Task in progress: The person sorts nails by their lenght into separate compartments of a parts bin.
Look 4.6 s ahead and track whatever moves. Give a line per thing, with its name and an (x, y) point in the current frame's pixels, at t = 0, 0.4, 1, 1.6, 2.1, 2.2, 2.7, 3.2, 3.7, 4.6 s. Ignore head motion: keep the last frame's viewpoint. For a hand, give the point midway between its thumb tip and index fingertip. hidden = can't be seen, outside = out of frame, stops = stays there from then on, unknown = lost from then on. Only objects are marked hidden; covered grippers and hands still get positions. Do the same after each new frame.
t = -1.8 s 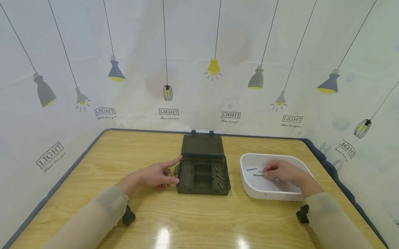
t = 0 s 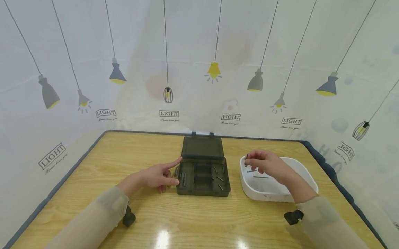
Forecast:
long metal nail: (246, 161) (235, 159) (203, 166) (194, 172) (188, 177) (186, 180) stops
right hand: (243, 159) (233, 155) (204, 160) (195, 167) (196, 166) (199, 165) (234, 160) (258, 169) (257, 174) (258, 175)

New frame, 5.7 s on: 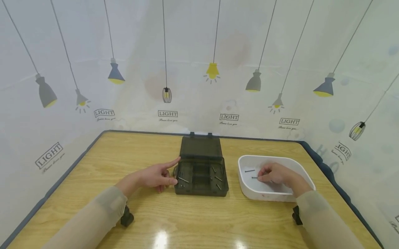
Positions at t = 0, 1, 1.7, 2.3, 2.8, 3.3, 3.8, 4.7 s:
long metal nail: (257, 178) (249, 158) (221, 155) (199, 164) (191, 174) (187, 175) stops
right hand: (257, 176) (245, 158) (219, 157) (200, 160) (192, 166) (194, 167) (220, 161) (250, 171)

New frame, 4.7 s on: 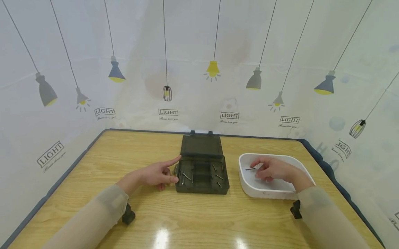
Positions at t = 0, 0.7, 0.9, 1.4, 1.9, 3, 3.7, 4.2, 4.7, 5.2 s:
long metal nail: (251, 169) (250, 168) (251, 170) (255, 174) (255, 175) (245, 163) (217, 157) (195, 160) (187, 170) (183, 176)
right hand: (250, 170) (249, 170) (249, 171) (252, 174) (252, 175) (242, 163) (217, 154) (196, 157) (189, 161) (201, 152)

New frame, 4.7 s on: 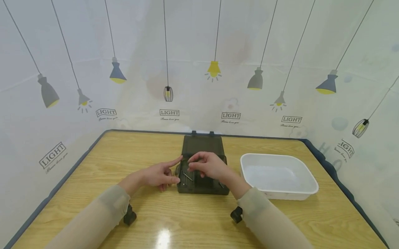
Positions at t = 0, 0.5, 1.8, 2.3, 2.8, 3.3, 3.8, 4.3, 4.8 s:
left hand: (183, 166) (183, 166) (181, 145) (185, 144) (183, 148) (184, 143) (184, 137) (183, 137) (182, 147)
right hand: (190, 162) (202, 152) (224, 144) (224, 150) (223, 151) (223, 148) (224, 142) (226, 139) (228, 151)

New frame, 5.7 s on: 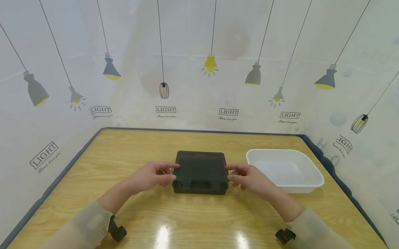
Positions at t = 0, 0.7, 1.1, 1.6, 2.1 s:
left hand: (179, 169) (180, 175) (180, 176) (191, 176) (195, 181)
right hand: (225, 169) (223, 176) (223, 176) (209, 178) (207, 182)

